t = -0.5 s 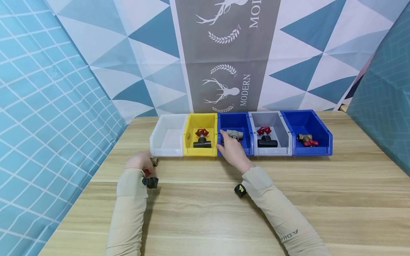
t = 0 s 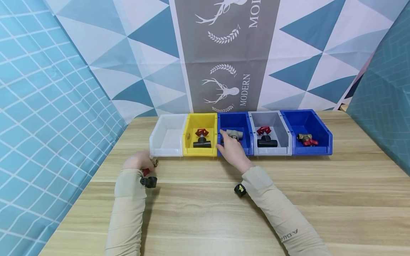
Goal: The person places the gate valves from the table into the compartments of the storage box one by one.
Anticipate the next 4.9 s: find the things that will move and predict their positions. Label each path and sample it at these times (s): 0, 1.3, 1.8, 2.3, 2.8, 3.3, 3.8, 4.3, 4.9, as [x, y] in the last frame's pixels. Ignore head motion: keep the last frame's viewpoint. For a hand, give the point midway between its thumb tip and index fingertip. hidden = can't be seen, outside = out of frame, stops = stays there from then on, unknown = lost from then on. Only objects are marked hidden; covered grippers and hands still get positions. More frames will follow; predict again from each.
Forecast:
brass gate valve with red handle: [152, 166] [152, 165] [158, 158] [163, 151] [165, 145] [164, 139] [168, 136] [172, 135] hidden
left hand: [144, 170] [149, 162] [150, 155] [156, 152] [157, 148] [158, 146] [162, 144] [168, 141] unknown

